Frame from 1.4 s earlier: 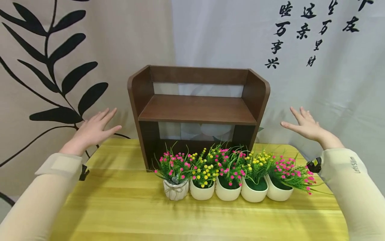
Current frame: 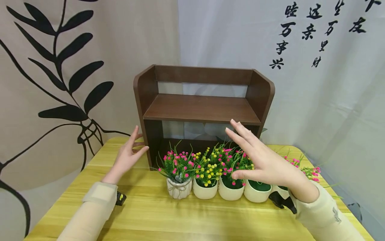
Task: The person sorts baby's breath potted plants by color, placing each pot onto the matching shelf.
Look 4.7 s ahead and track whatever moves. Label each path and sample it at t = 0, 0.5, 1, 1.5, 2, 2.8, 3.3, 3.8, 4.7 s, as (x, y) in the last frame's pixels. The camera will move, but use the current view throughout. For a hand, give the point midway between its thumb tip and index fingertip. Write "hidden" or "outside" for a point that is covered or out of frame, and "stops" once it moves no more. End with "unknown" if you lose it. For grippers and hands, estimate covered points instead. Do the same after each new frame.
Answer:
pink flowers in ribbed white pot with twine bow: (179, 179) (179, 179) (179, 179) (179, 179) (179, 179) (172, 177) (173, 178) (171, 177) (170, 166)
right hand: (226, 153) (199, 187) (177, 218) (184, 197) (182, 194) (178, 183) (167, 179) (165, 176) (162, 167)

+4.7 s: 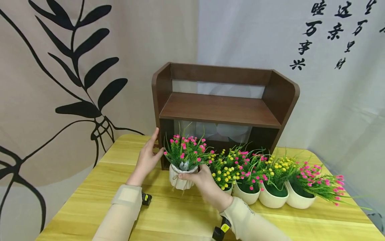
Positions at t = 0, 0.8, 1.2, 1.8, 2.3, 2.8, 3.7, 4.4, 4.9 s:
pink flowers in ribbed white pot with twine bow: (183, 166) (186, 153) (192, 142) (205, 111) (211, 89) (212, 78) (200, 75) (188, 83) (184, 87)
right hand: (177, 168) (180, 157) (185, 147) (201, 116) (207, 94) (206, 82) (194, 79) (183, 86) (179, 89)

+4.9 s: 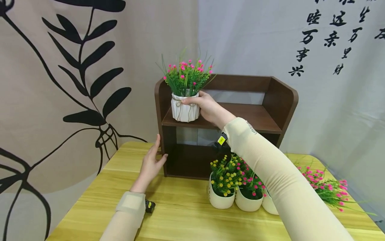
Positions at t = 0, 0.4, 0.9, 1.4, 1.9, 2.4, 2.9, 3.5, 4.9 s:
right hand: (181, 96) (185, 97) (179, 96) (184, 96) (197, 99) (211, 127) (221, 179) (223, 220) (225, 200)

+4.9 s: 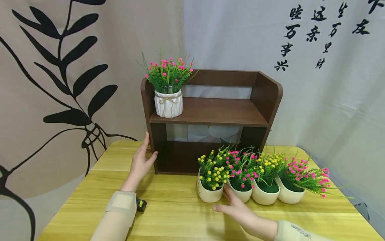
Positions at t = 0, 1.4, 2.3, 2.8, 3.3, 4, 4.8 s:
yellow flowers in cream oval Life pot: (211, 181) (196, 177) (192, 167) (192, 155) (191, 151) (187, 164) (181, 177)
right hand: (215, 193) (195, 183) (191, 172) (190, 165) (190, 159) (186, 174) (181, 183)

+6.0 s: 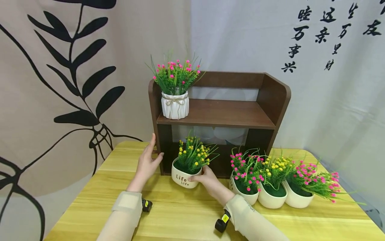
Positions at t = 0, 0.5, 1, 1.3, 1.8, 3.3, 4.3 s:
yellow flowers in cream oval Life pot: (188, 165) (189, 163) (189, 161) (189, 158) (189, 154) stops
right hand: (188, 170) (188, 168) (191, 163) (193, 160) (194, 158) (196, 179) (236, 205)

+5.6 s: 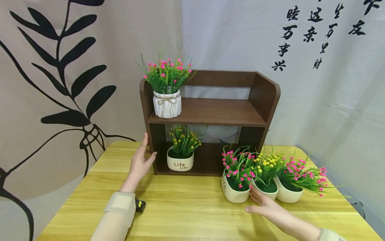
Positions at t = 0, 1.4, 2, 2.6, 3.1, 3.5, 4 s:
pink flowers in cream oval Life pot: (237, 181) (226, 179) (223, 175) (221, 168) (218, 165) (218, 160) (221, 152)
right hand: (245, 195) (228, 183) (225, 178) (227, 173) (222, 171) (225, 166) (223, 166)

